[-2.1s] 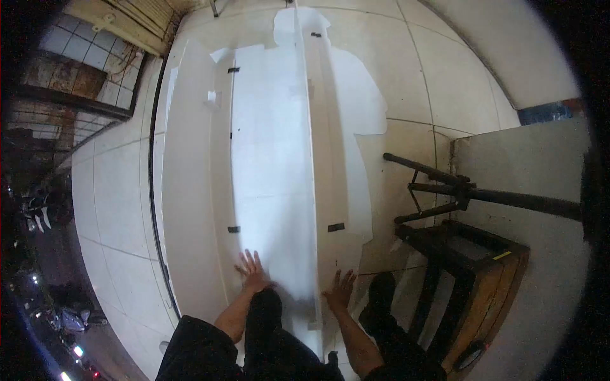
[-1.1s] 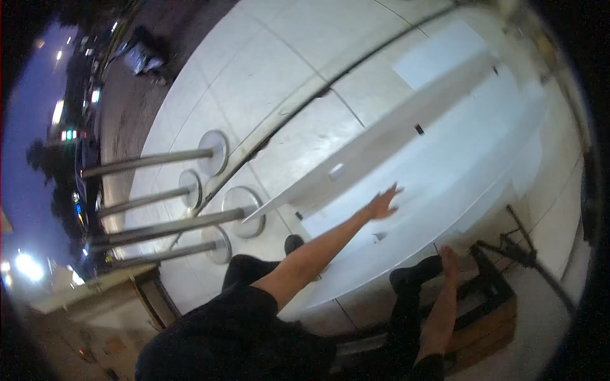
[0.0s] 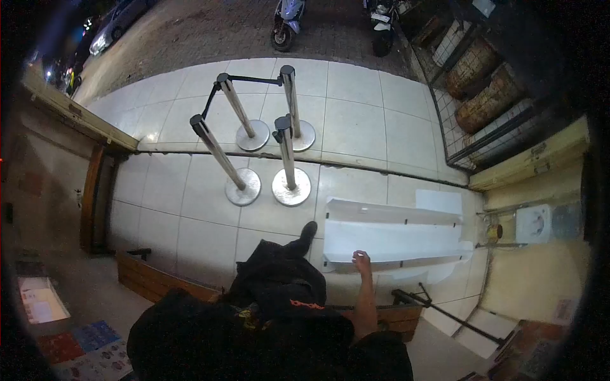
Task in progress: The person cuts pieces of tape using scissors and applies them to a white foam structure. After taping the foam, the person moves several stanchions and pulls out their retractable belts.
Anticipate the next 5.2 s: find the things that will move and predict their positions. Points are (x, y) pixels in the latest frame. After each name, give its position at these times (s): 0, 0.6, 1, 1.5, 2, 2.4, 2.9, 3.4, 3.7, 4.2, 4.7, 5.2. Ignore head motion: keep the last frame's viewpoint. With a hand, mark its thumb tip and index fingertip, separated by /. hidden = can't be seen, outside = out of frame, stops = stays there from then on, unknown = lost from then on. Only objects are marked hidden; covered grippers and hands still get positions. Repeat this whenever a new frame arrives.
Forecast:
steel stanchion with black belt: (238, 108) (238, 108) (238, 108) (238, 108) (238, 108) (238, 108) (238, 108) (238, 108) (238, 113) (219, 104) (202, 102) (196, 99)
left hand: (231, 289)/(230, 286) (215, 238)/(218, 232) (150, 249)/(153, 249) (143, 159)/(147, 157) (131, 144)/(133, 148) (140, 87)/(141, 91) outside (270, 59)/(283, 63) (273, 83)/(284, 85) (271, 82)/(278, 84) (273, 84)/(281, 85) (269, 81)/(274, 84)
right hand: (355, 249)/(357, 247) (295, 289)/(291, 289) (236, 211)/(240, 211) (172, 173)/(177, 171) (190, 108)/(203, 108) (194, 93)/(207, 98) (195, 92)/(195, 105) (218, 70)/(216, 88) (240, 91)/(234, 99) (216, 86)/(212, 90) (198, 86)/(194, 90) (199, 81)/(190, 81)

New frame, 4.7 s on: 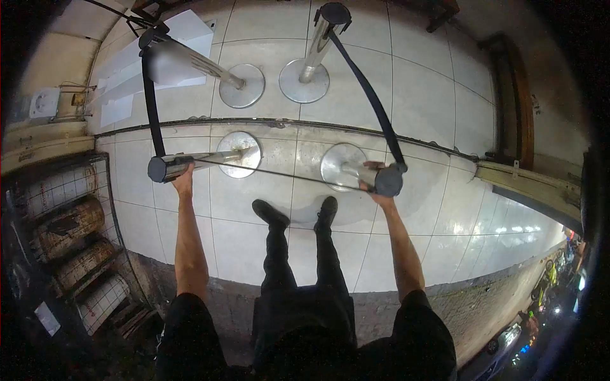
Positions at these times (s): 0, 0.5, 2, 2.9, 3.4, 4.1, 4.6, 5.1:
steel stanchion with black belt: (200, 161) (204, 161) (187, 188) stops
steel stanchion with black belt: (365, 174) (376, 180) (362, 195) stops
steel stanchion with black belt: (317, 50) (317, 50) (317, 50) (317, 50) (317, 50) (328, 50) (381, 58) (392, 81)
left hand: (192, 160)/(177, 154) (194, 163)/(185, 152) (171, 209)/(159, 203) (466, 213)/(465, 208) (403, 49)/(388, 46) (338, 15)/(331, 28) (408, 27)/(401, 39) (436, 35)/(435, 56)
right hand: (360, 178)/(368, 165) (360, 191)/(383, 191) (249, 271)/(253, 254) (484, 269)/(488, 260) (498, 203)/(495, 203) (480, 13)/(478, 16) outside outside

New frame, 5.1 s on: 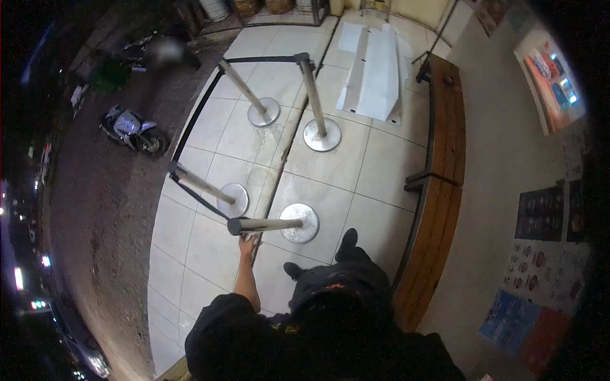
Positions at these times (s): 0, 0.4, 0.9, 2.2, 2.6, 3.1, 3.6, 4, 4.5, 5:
left hand: (258, 232)/(248, 228) (318, 219)/(311, 217) (318, 60)/(295, 60) (324, 57)/(305, 59) (405, 123)/(401, 133) (319, 151)/(312, 156) (367, 237)/(371, 237) (346, 296)/(350, 293) (207, 328)/(208, 327) (183, 297)/(187, 297)
right hand: (390, 294)/(389, 294) (428, 207)/(427, 205) (421, 172)/(419, 173) (410, 42)/(406, 43) (384, 53)/(382, 54) (360, 93)/(361, 95) (250, 143)/(247, 143) (191, 252)/(192, 252) (175, 245)/(176, 245) (160, 214)/(162, 214)

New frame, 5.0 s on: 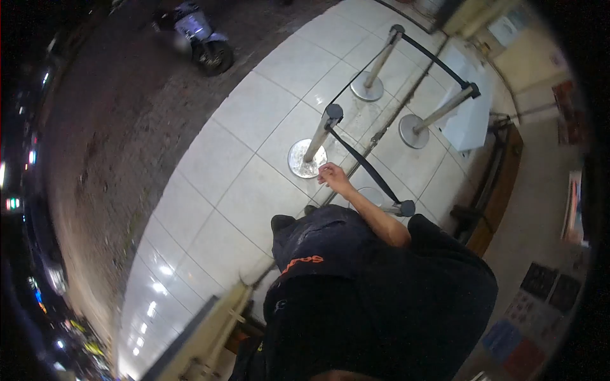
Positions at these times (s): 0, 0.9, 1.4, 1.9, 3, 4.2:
steel stanchion with black belt: (381, 60) (381, 60) (381, 60) (381, 60) (340, 36) (341, 36)
steel stanchion with black belt: (320, 136) (320, 136) (322, 138) (319, 133) (278, 92) (273, 106)
left hand: (269, 269)/(268, 268) (203, 65)/(205, 65) (302, 40)/(304, 43) (378, 37)/(387, 31) (339, 21)/(348, 18) outside/(272, 0)
right hand: (322, 168)/(321, 167) (291, 141)/(304, 142) (324, 116)/(331, 132) (327, 121)/(329, 127) (278, 71)/(279, 80) (270, 45)/(270, 50)

